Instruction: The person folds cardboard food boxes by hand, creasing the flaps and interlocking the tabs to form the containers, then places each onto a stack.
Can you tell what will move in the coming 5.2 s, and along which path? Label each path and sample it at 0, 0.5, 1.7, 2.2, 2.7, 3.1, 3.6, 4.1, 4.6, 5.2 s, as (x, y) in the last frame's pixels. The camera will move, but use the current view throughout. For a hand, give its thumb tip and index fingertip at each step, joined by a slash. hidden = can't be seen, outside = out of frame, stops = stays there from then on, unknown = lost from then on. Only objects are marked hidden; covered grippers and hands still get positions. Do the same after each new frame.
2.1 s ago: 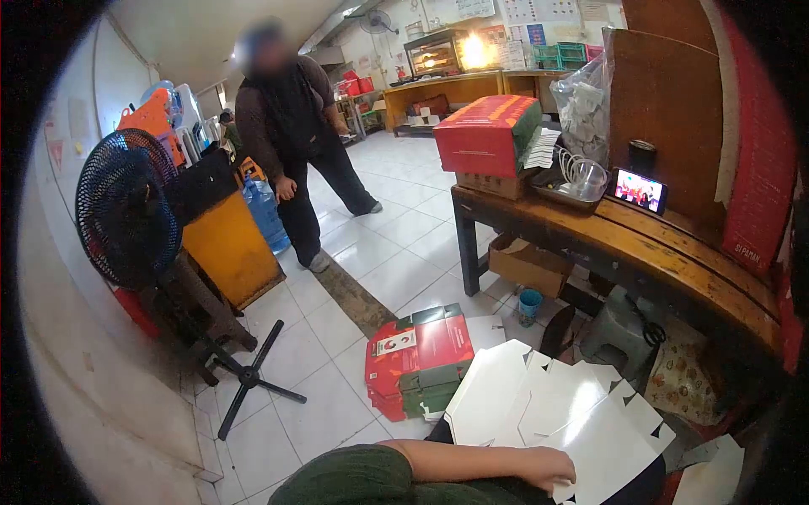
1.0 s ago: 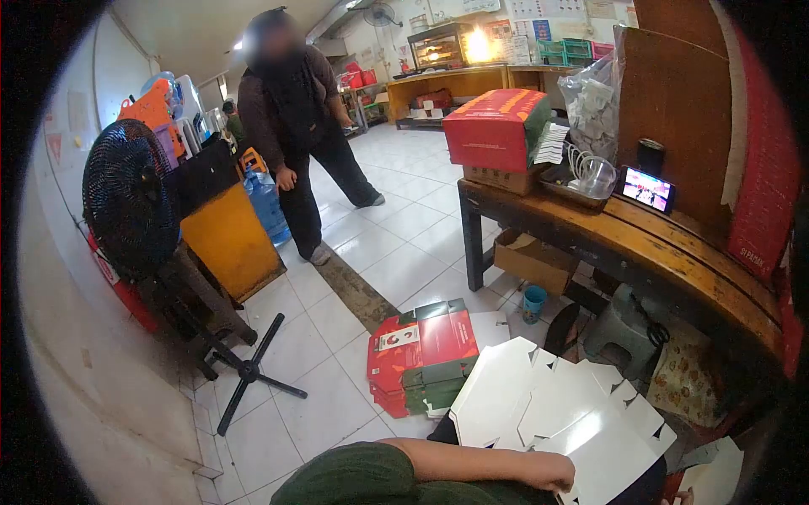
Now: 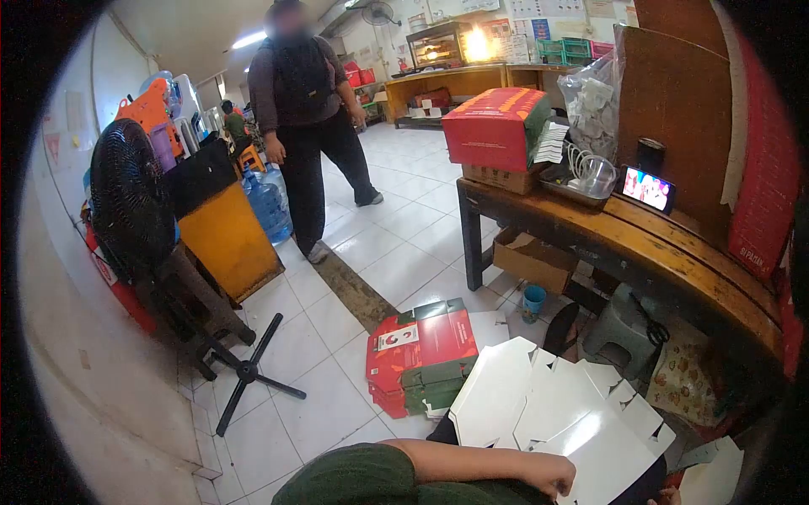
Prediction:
red and green cardboard food box: (584, 425) (583, 428) (633, 396) (587, 401) (587, 399) (588, 390) (597, 430) (599, 426) (600, 430) (580, 408)
left hand: (550, 499)/(560, 494) (571, 487)/(583, 484) (548, 470)/(575, 452) (581, 415)/(596, 404) (583, 445)/(594, 444) (588, 455)/(603, 446) (583, 451)/(596, 433) (583, 460)/(603, 442) (559, 444)/(579, 411) (587, 431)/(600, 414)
right hand: (651, 502)/(661, 494) (654, 492)/(661, 486) (666, 458)/(698, 432) (630, 466)/(652, 442) (605, 463)/(609, 459) (593, 467)/(604, 451) (633, 441)/(651, 419) (616, 450)/(623, 438) (636, 445)/(654, 423) (602, 459)/(622, 438)

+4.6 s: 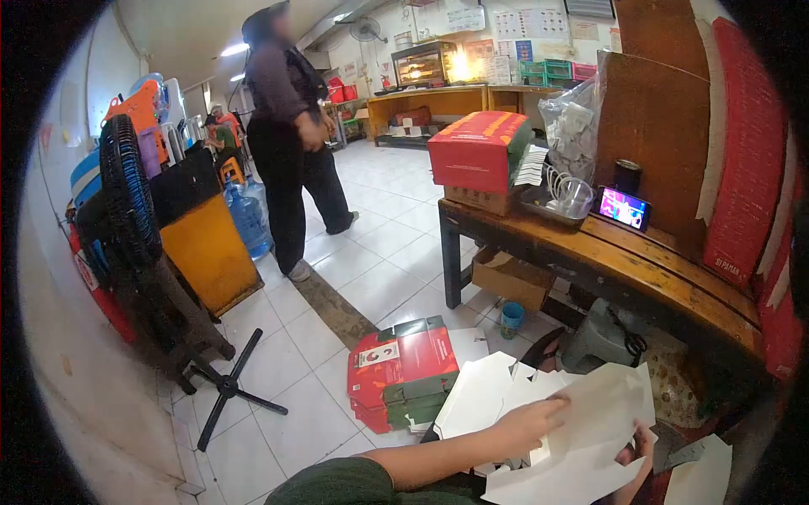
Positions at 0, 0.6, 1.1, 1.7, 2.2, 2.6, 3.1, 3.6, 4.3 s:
red and green cardboard food box: (584, 436) (563, 415) (566, 415) (581, 438) (611, 432) hidden (706, 482) (696, 488) (689, 494)
left hand: (544, 451)/(562, 419) (572, 436)/(583, 419) (574, 458)/(591, 438) (560, 463)/(583, 430) (567, 460)/(584, 459) (649, 462)/(671, 450) (660, 483)/(666, 480) (666, 479)/(681, 468) (684, 467)/(694, 463)
right hand: (621, 446)/(637, 425) (589, 461)/(607, 440) (588, 463)/(603, 446) (598, 451)/(607, 446) (623, 480)/(641, 468) unknown

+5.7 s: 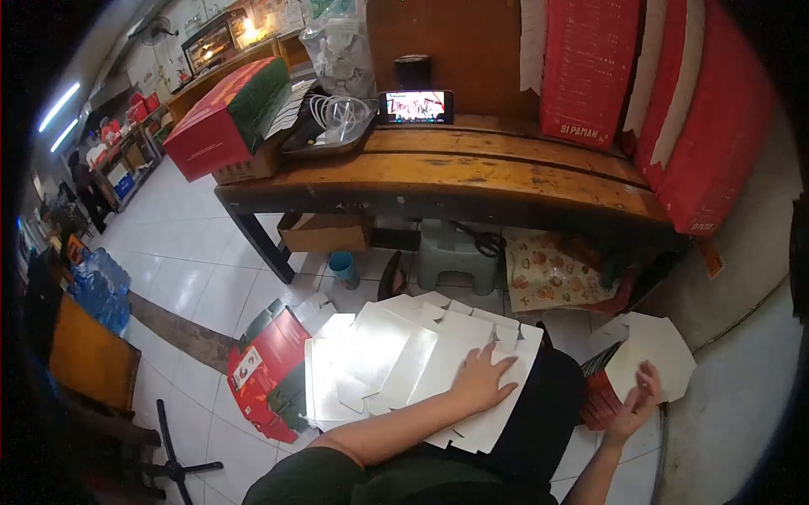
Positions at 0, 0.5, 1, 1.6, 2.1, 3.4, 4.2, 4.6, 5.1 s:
red and green cardboard food box: (442, 364) (432, 367) (441, 378) (451, 370) (423, 351) (460, 368) (449, 366) (415, 359) (414, 343)
left hand: (508, 391)/(507, 347) (475, 406)/(473, 373) (443, 381)/(446, 363) (385, 374)/(411, 346) (436, 396)/(451, 376) (444, 424)/(448, 419) (406, 396)/(392, 396) (428, 406)/(437, 370) (382, 390)/(409, 352)
right hand: (635, 390)/(640, 374) (501, 398)/(507, 382) (463, 406)/(466, 376) (478, 424)/(470, 415) (492, 420)/(485, 413) (525, 364)/(538, 328) (493, 368)/(497, 361) (433, 433)/(445, 380) (433, 432)/(433, 410)

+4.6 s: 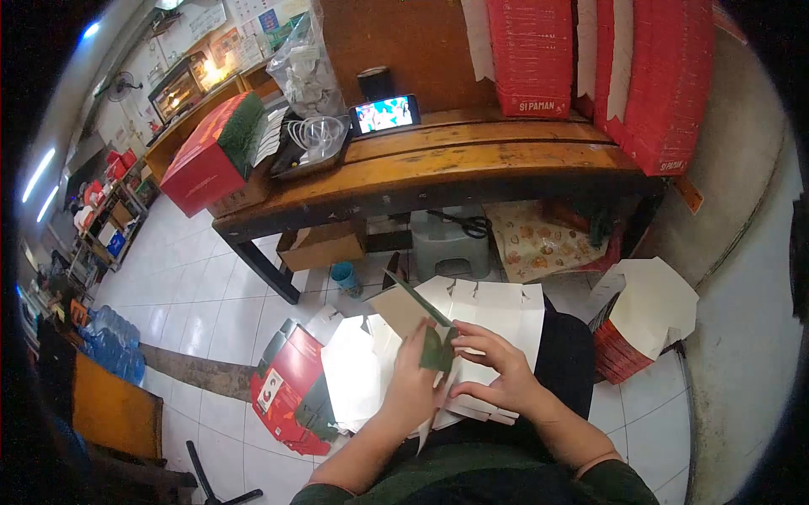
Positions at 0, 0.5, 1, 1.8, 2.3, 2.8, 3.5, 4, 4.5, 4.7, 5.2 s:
red and green cardboard food box: (427, 343) (426, 327) (425, 357) (443, 331) (464, 346) (548, 300) (652, 309) (656, 302) (650, 312) (651, 314) (647, 309)
left hand: (447, 378)/(447, 340) (399, 359)/(418, 323) (424, 364)/(428, 338) (450, 379)/(457, 367) (460, 387)/(465, 350) (494, 335)/(506, 323) (606, 330)/(608, 325) (610, 318)/(615, 303) (607, 316)/(614, 307) (614, 302)/(625, 290) (624, 288)/(618, 286)
right hand: (455, 396)/(454, 342) (454, 394)/(448, 368) (475, 397)/(473, 357) (487, 365)/(483, 341) (493, 366)/(497, 353) (600, 351)/(612, 335) (647, 353)/(652, 354) (665, 345)/(675, 329) stops

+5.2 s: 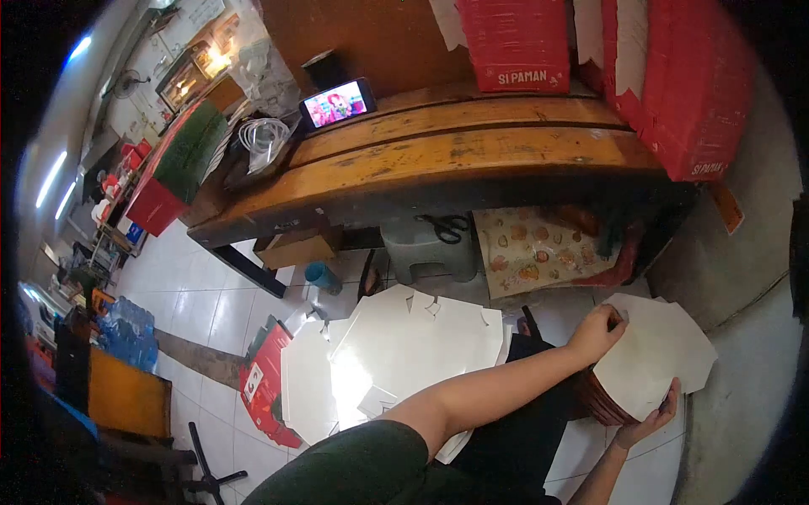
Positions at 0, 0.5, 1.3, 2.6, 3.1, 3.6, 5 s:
red and green cardboard food box: (415, 353) (409, 368) (336, 366) (330, 374) (387, 392) (369, 380) (337, 400)
left hand: (623, 326)/(616, 321) (477, 395)/(464, 355) (307, 389)/(318, 365) (348, 424)/(360, 415) (378, 421)/(387, 402) (372, 426)/(375, 399) (332, 400)/(340, 376)
right hand: (657, 411)/(672, 388) (668, 415)/(678, 393) (247, 479)/(247, 452) (375, 435)/(364, 428) (409, 402)/(403, 376) (388, 422)/(383, 405) (370, 441)/(362, 410)

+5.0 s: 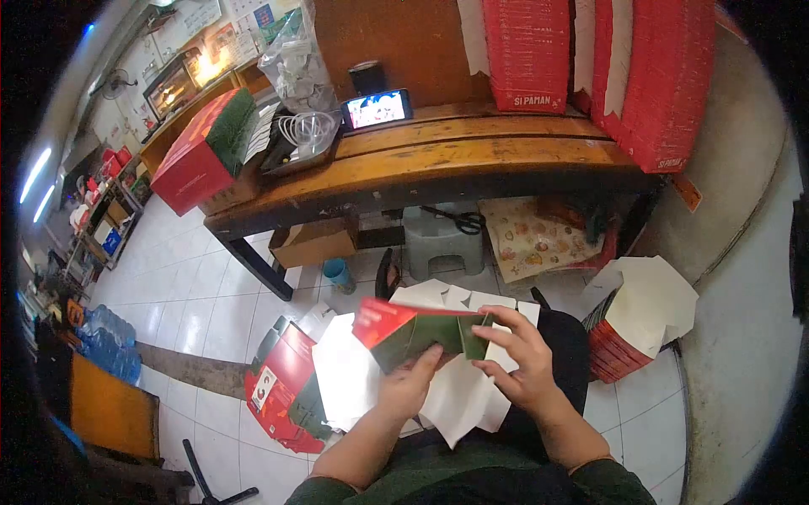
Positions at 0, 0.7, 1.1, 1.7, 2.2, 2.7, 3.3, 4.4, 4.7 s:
red and green cardboard food box: (430, 347) (445, 318) (453, 345) (515, 311) (670, 292) (650, 317) (646, 314) (640, 302) (640, 304)
left hand: (428, 346)/(433, 322) (453, 370)/(464, 354) (460, 373)/(464, 336) (471, 356)/(490, 349) (598, 332)/(613, 317) (604, 329)/(611, 314) (619, 302)/(628, 283) (613, 278)/(606, 282) (612, 286)/(605, 283)
right hand: (479, 369)/(478, 331) (490, 352)/(497, 317) (490, 351)/(494, 337) (581, 356)/(591, 339) (648, 346)/(659, 344) (660, 357)/(663, 343) (659, 348)/(664, 333) (651, 341)/(658, 320) (651, 345)/(656, 327)

